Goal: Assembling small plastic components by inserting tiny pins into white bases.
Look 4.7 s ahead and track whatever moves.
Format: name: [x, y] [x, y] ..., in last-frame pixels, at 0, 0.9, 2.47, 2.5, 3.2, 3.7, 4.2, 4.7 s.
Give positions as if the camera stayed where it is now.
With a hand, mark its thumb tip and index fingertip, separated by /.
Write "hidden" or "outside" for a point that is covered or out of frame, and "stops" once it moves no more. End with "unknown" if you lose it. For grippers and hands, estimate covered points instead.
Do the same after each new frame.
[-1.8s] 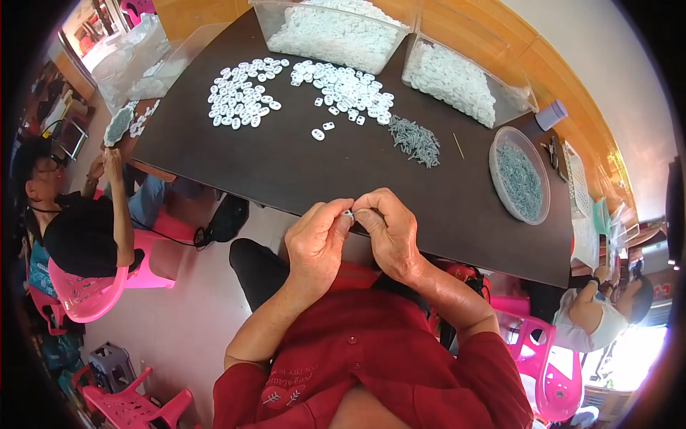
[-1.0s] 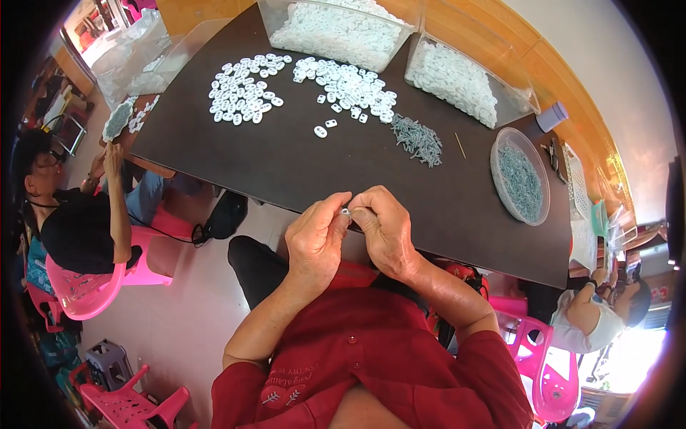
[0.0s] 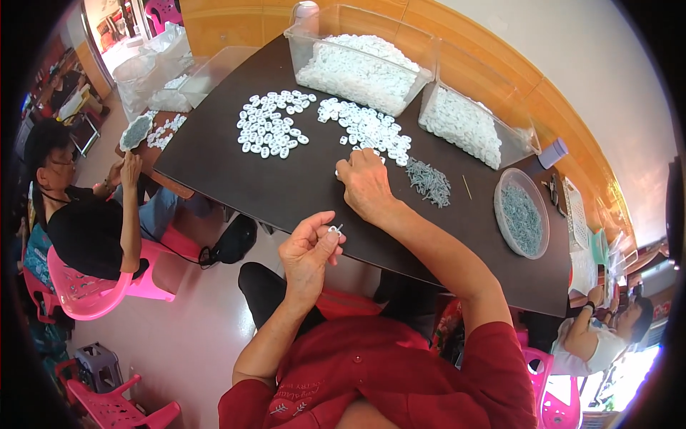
small white rectangular base: [333, 230] [352, 231] [365, 237] [365, 237] [364, 240] [364, 244] stops
tiny grey pin: [340, 227] [357, 227] hidden hidden hidden hidden hidden hidden
white oval two-hole cover: [338, 173] [363, 221] [365, 230] [365, 230] [364, 235] [364, 238] stops
left hand: [334, 232]/[332, 213] [353, 232]/[355, 220] [356, 234]/[359, 221] [356, 234]/[360, 221] [359, 237]/[360, 221] [353, 242]/[356, 228] [351, 238]/[354, 224] [347, 246]/[352, 234]
right hand: [349, 179]/[346, 175] [368, 219]/[363, 213] [368, 241]/[369, 222] [368, 241]/[370, 223] [365, 247]/[369, 228] [362, 248]/[370, 227] stops

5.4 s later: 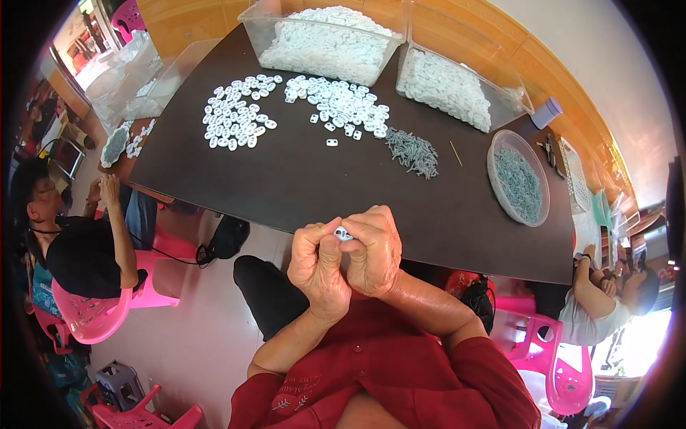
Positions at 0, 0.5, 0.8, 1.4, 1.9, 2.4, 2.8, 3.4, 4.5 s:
small white rectangular base: [343, 235] [341, 231] [361, 214] hidden hidden hidden hidden hidden hidden
white oval two-hole cover: [343, 233] [340, 229] [361, 211] hidden hidden hidden hidden hidden hidden
small white rectangular base: [331, 143] [331, 143] [331, 143] [332, 148] [333, 152] hidden hidden hidden [349, 210]
left hand: [330, 237]/[336, 227] [324, 234]/[333, 219] [351, 218]/[352, 198] [330, 148]/[331, 142] [323, 151]/[330, 147] [333, 154]/[326, 148] [348, 172]/[347, 165] [350, 183]/[350, 177] [350, 210]/[351, 186]
right hand: [337, 234]/[347, 225] [340, 232]/[347, 217] [368, 212]/[370, 204] [474, 63]/[478, 60] [414, 127]/[414, 123] [422, 150]/[422, 145] [406, 160]/[400, 157] [387, 173]/[390, 171] [362, 209]/[362, 197]

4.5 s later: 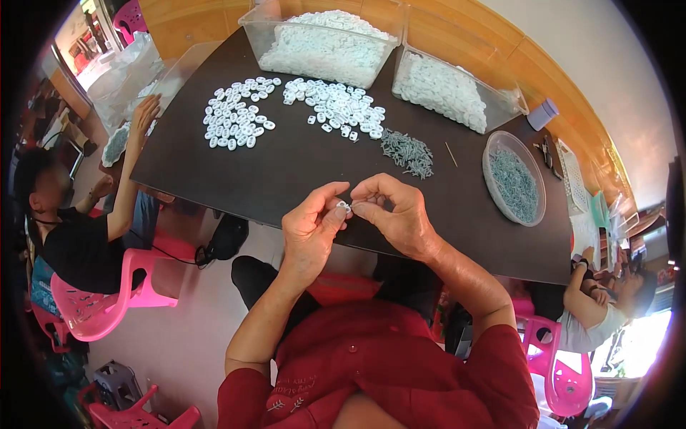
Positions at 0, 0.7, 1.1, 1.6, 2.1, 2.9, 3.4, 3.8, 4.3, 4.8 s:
small white rectangular base: [344, 207] [344, 222] [340, 216] [340, 216] [337, 199] [333, 201] [339, 204] [338, 210] stops
white oval two-hole cover: hidden hidden hidden hidden hidden [366, 141] [347, 184] [342, 197] [343, 206] [344, 198]
left hand: [345, 208]/[346, 185] [344, 222]/[345, 180] [347, 215]/[336, 181] [344, 215]/[335, 187] [337, 202]/[330, 180] [335, 203]/[330, 183] [339, 205]/[337, 181] [339, 211]/[340, 190] [339, 211]/[340, 195] [335, 213]/[332, 194]
right hand: [358, 207]/[357, 196] [353, 221]/[351, 211] [354, 214]/[352, 206] [350, 210]/[350, 209] [386, 132]/[385, 129] [368, 141]/[369, 137] [354, 185]/[350, 175] [349, 196]/[346, 188] [349, 202]/[345, 193] [354, 200]/[352, 190]

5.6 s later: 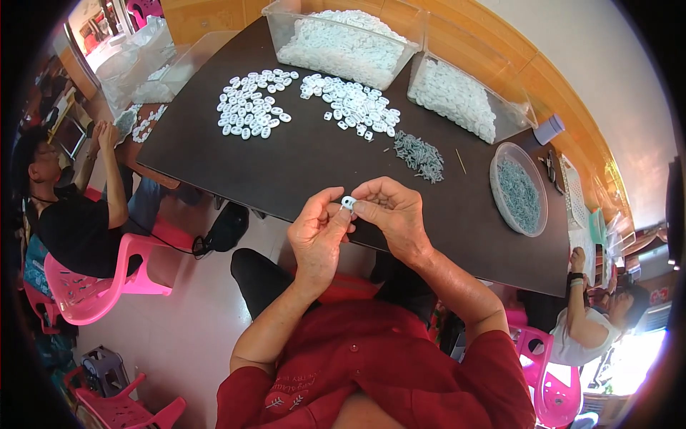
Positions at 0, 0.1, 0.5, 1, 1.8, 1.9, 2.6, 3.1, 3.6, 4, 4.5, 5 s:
small white rectangular base: [346, 209] [346, 209] [349, 211] [354, 212] [344, 224] [343, 225] [341, 222] [341, 222] [339, 224] [341, 225] [349, 218] [431, 126]
white oval two-hole cover: [348, 203] [348, 203] [346, 204] [352, 203] [345, 216] [342, 217] [341, 215] [341, 217] [338, 220] [340, 223] [349, 216] [431, 124]
left hand: [346, 210]/[342, 189] [346, 210]/[341, 189] [343, 208]/[343, 191] [342, 208]/[345, 193] [333, 218]/[339, 206] [331, 219]/[338, 207] [326, 219]/[336, 207] [324, 222]/[332, 209] [326, 225]/[331, 214] [333, 226]/[334, 217] [336, 220]/[345, 207] [347, 208]/[346, 194]
right hand: [357, 204]/[356, 195] [356, 204]/[356, 196] [352, 214]/[352, 200] [352, 219]/[359, 198] [344, 230]/[350, 208] [343, 230]/[350, 209] [340, 226]/[347, 203] [337, 224]/[345, 205] [336, 224]/[344, 209] [336, 226]/[344, 212] [348, 219]/[354, 203] [436, 129]/[439, 122]

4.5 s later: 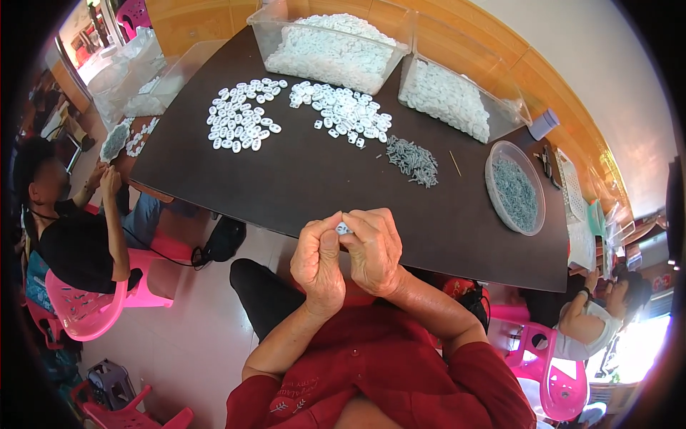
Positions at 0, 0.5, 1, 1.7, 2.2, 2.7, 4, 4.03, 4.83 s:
small white rectangular base: [343, 231] [424, 132] hidden hidden hidden hidden hidden hidden hidden
white oval two-hole cover: [343, 228] [424, 130] hidden hidden hidden hidden hidden hidden hidden
small white rectangular base: hidden hidden hidden hidden [341, 160] hidden [349, 205] [348, 204] [341, 216]
left hand: [330, 233]/[339, 220] [341, 219]/[340, 204] [333, 179]/[334, 173] [332, 144]/[347, 131] [321, 165]/[338, 148] [341, 160]/[335, 156] [347, 203]/[346, 197] [346, 204]/[345, 197] [339, 214]/[342, 214]
right hand: [343, 231]/[348, 215] [429, 134]/[432, 127] [384, 138]/[382, 135] [368, 158]/[367, 157] [372, 163]/[369, 154] [372, 163]/[373, 158] [361, 203]/[359, 195] [361, 203]/[358, 195] [355, 215]/[351, 205]

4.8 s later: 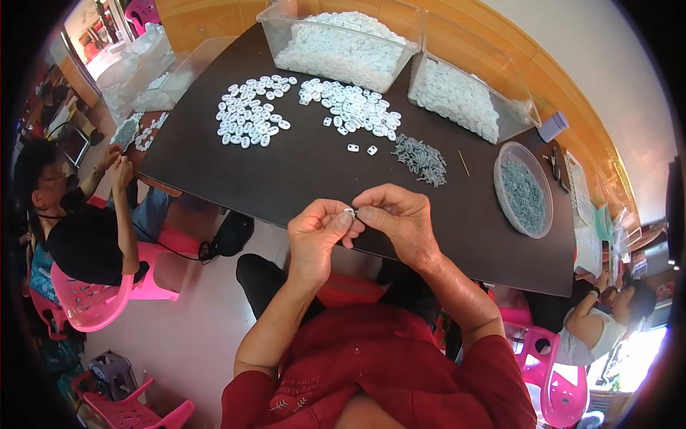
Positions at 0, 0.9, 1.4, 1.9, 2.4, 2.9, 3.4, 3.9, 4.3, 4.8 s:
small white rectangular base: [349, 212] [353, 222] [353, 220] [355, 221] [351, 195] [351, 197] [347, 194] [344, 197] [342, 199] [349, 211]
tiny grey pin: [355, 210] [360, 224] [359, 221] [359, 208] [359, 195] [359, 197] [354, 193] [350, 195] [351, 198] [356, 209]
white oval two-hole cover: hidden hidden hidden hidden hidden [379, 143] [364, 192] [363, 198] [367, 194] [363, 199]
left hand: [347, 211]/[350, 211] [352, 223]/[356, 220] [353, 221]/[358, 219] [356, 223]/[361, 221] [349, 195]/[353, 192] [351, 198]/[354, 194] [345, 194]/[349, 191] [342, 196]/[347, 192] [341, 200]/[345, 195] [348, 212]/[349, 204]
right hand: [363, 212]/[359, 202] [367, 226]/[365, 210] [367, 221]/[364, 208] [364, 221]/[362, 212] [406, 136]/[406, 131] [384, 143]/[387, 141] [366, 194]/[370, 186] [367, 204]/[364, 193] [371, 196]/[369, 188] [368, 199]/[363, 192]

